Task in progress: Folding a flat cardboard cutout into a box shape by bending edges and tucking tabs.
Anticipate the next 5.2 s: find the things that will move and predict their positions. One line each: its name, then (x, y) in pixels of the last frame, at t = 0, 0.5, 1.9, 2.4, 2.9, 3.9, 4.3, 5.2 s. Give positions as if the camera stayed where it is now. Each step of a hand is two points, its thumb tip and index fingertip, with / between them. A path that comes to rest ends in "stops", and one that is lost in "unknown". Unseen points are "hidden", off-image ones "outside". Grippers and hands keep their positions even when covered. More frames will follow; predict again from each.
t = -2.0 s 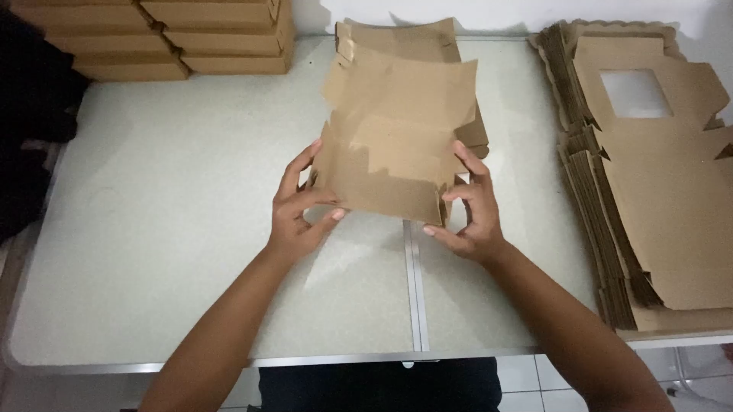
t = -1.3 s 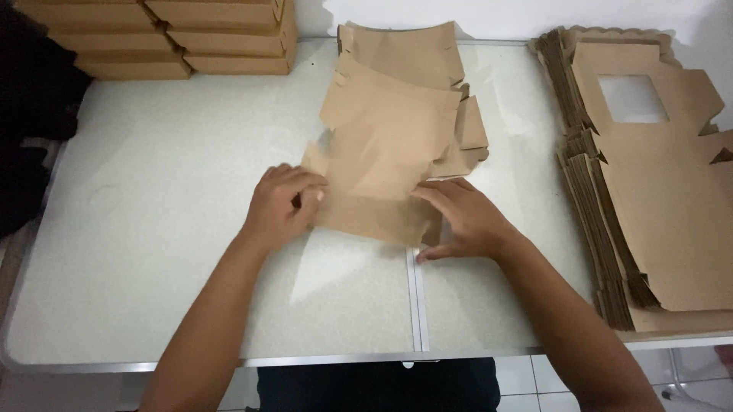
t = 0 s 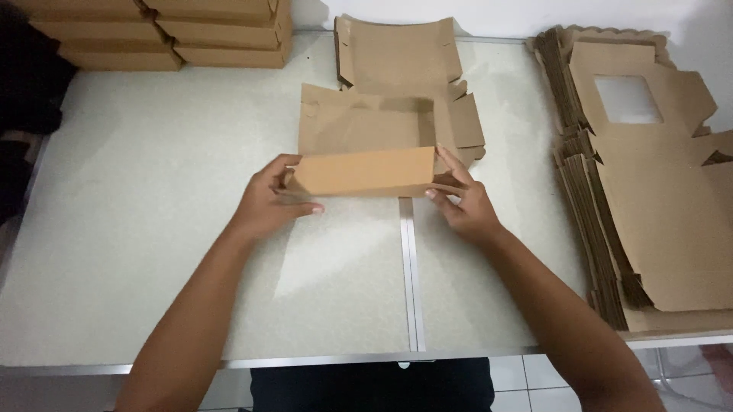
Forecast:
brown cardboard box cutout: (369, 149) (379, 149) (388, 165) (382, 154) (390, 154) (425, 150) (431, 153) (443, 160)
left hand: (320, 213)/(311, 165) (332, 185)/(304, 157) (329, 179)/(273, 133) (389, 234)/(377, 217) (383, 243)/(378, 245) (373, 225)/(383, 225) (374, 228)/(384, 228) (391, 213)/(396, 208)
right hand: (430, 194)/(438, 147) (427, 178)/(450, 151) (425, 223)/(424, 225) (396, 221)/(397, 219) (403, 207)/(397, 208) (397, 208)/(396, 215) (398, 210)/(393, 214) (408, 202)/(405, 196)

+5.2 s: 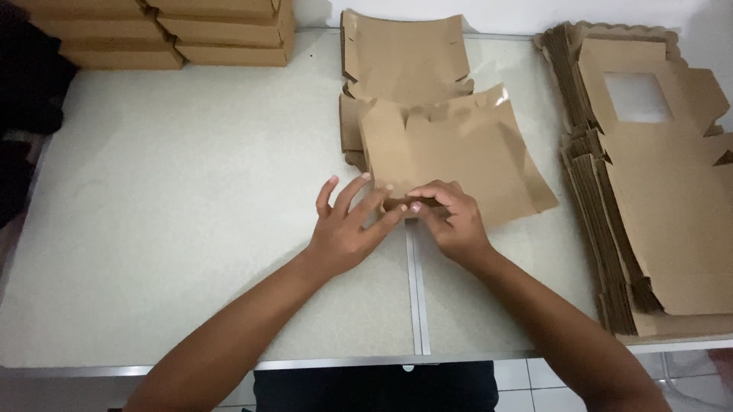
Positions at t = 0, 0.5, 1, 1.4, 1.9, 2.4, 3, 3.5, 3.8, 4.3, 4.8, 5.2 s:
brown cardboard box cutout: (449, 160) (450, 168) (449, 166) (448, 167) (450, 173) (451, 174) (436, 169) (387, 131) (398, 136) (370, 151) (368, 162) (368, 154)
left hand: (396, 214)/(401, 210) (401, 239)/(411, 239) (396, 232)/(401, 221) (402, 230)/(415, 213) (398, 233)/(403, 202) (399, 224)/(404, 192) (362, 191)/(366, 174) (378, 208)/(383, 194) (359, 194)/(359, 183) (381, 220)/(383, 219) (385, 213)/(389, 221) (416, 137)/(416, 164)
right hand: (413, 203)/(409, 197) (422, 211)/(415, 195) (421, 209)/(415, 201) (417, 211)/(411, 205) (412, 214)/(402, 207) (403, 217)/(394, 210) (431, 230)/(425, 240) (401, 224)/(403, 224) (454, 187)/(461, 191) (408, 231)/(417, 218) (429, 232)/(431, 237) (451, 136)/(463, 161)

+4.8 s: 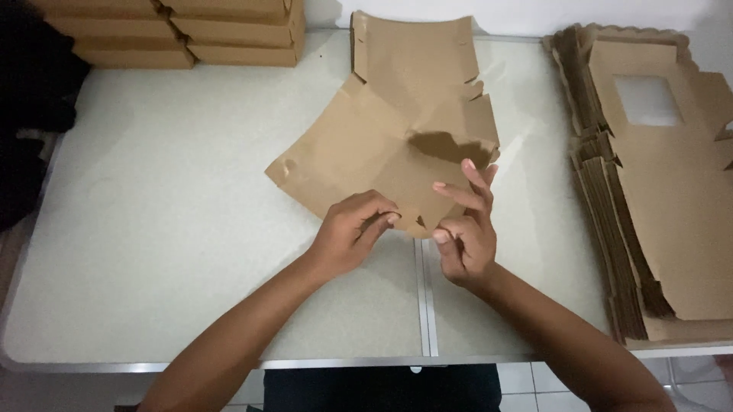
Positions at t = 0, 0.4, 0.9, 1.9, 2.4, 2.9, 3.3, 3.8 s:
brown cardboard box cutout: (378, 162) (380, 154) (385, 181) (379, 177) (381, 176) (403, 165) (461, 117) (457, 97)
left hand: (394, 213)/(398, 221) (428, 138)/(427, 165) (452, 149)/(452, 171) (462, 195)/(452, 196) (497, 196)/(461, 185) (465, 184)/(427, 194) (384, 146)/(386, 133) (393, 101)/(347, 19)
right hand: (438, 233)/(440, 237) (463, 138)/(474, 163) (482, 169)/(509, 183) (508, 110)/(494, 103) (533, 124)/(520, 111) (510, 127)/(485, 101) (546, 101)/(599, 10) (486, 142)/(553, 62)

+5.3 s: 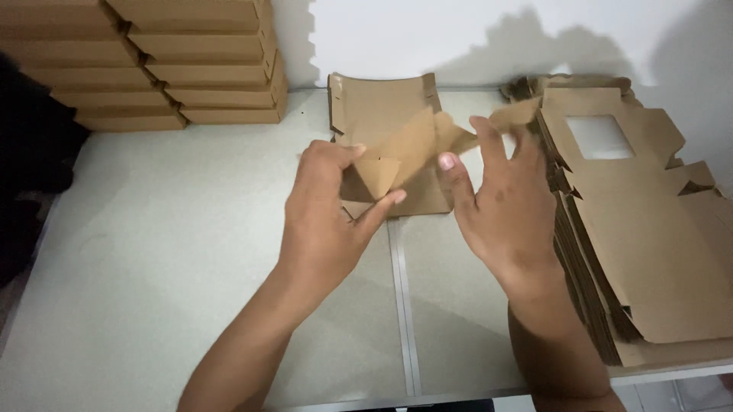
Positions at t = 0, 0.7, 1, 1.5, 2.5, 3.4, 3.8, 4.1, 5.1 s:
brown cardboard box cutout: (412, 149) (415, 160) (421, 152) (457, 146) (407, 164) (375, 195) (375, 198) (382, 191) (425, 174)
left hand: (399, 194)/(358, 150) (372, 185)/(383, 196) (396, 200)/(404, 208) (410, 203)/(397, 228) (395, 189)/(402, 215) (378, 185)/(394, 187) (378, 189)/(393, 191) (393, 203)/(403, 199) (346, 205)/(327, 177)
right hand: (449, 157)/(472, 122) (435, 142)/(431, 161) (449, 137)/(446, 153) (487, 148)/(479, 150) (429, 184)/(425, 204) (390, 173)/(388, 136) (393, 178)/(381, 136) (431, 174)/(394, 130) (408, 231)/(446, 185)

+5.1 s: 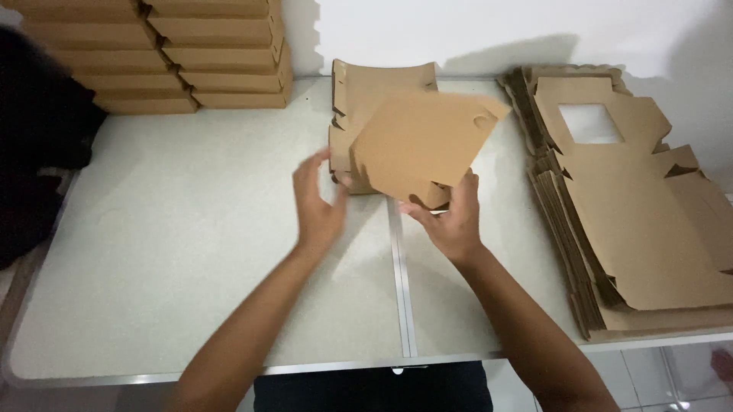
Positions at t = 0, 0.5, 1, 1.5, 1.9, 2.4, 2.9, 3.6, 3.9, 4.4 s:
brown cardboard box cutout: (421, 149) (409, 157) (402, 153) (380, 145) (422, 163) (420, 175) (388, 160) (396, 158) (396, 167) (395, 170)
left hand: (347, 179)/(330, 152) (393, 235)/(404, 204) (385, 208)/(380, 192) (370, 204)/(364, 196) (378, 214)/(385, 203) (387, 229)/(382, 224) (369, 217)/(363, 209) (379, 211)/(376, 193) (382, 223)/(374, 204) (383, 237)/(381, 220)
right hand: (405, 202)/(441, 158) (388, 220)/(402, 189) (389, 210)/(396, 185) (392, 196)/(404, 175) (392, 206)/(405, 192) (395, 222)/(398, 215) (398, 215)/(397, 198) (401, 218)/(393, 203) (403, 227)/(399, 217) (399, 226)/(408, 218)

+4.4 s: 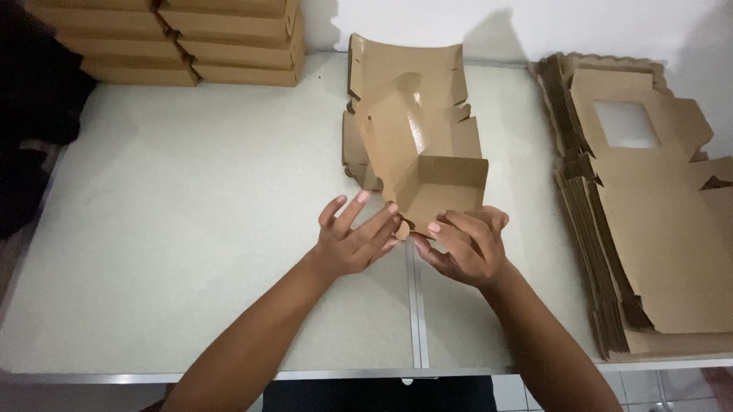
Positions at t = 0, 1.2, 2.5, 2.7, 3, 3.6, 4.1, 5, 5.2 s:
brown cardboard box cutout: (418, 169) (418, 162) (418, 166) (418, 167) (411, 158) (415, 160) (412, 156) stops
left hand: (399, 241)/(398, 222) (393, 214)/(396, 205) (397, 230)/(393, 200) (395, 223)/(386, 193) (393, 212)/(386, 189) (398, 216)/(403, 204) (388, 208)/(401, 204) (386, 212)/(394, 210) (382, 212)/(390, 212)
right hand: (418, 231)/(431, 226) (411, 220)/(427, 195) (413, 244)/(442, 210) (414, 244)/(448, 209) (412, 235)/(436, 199) (415, 230)/(434, 194) (405, 223)/(417, 190) (416, 213)/(420, 194) (418, 214)/(420, 192)

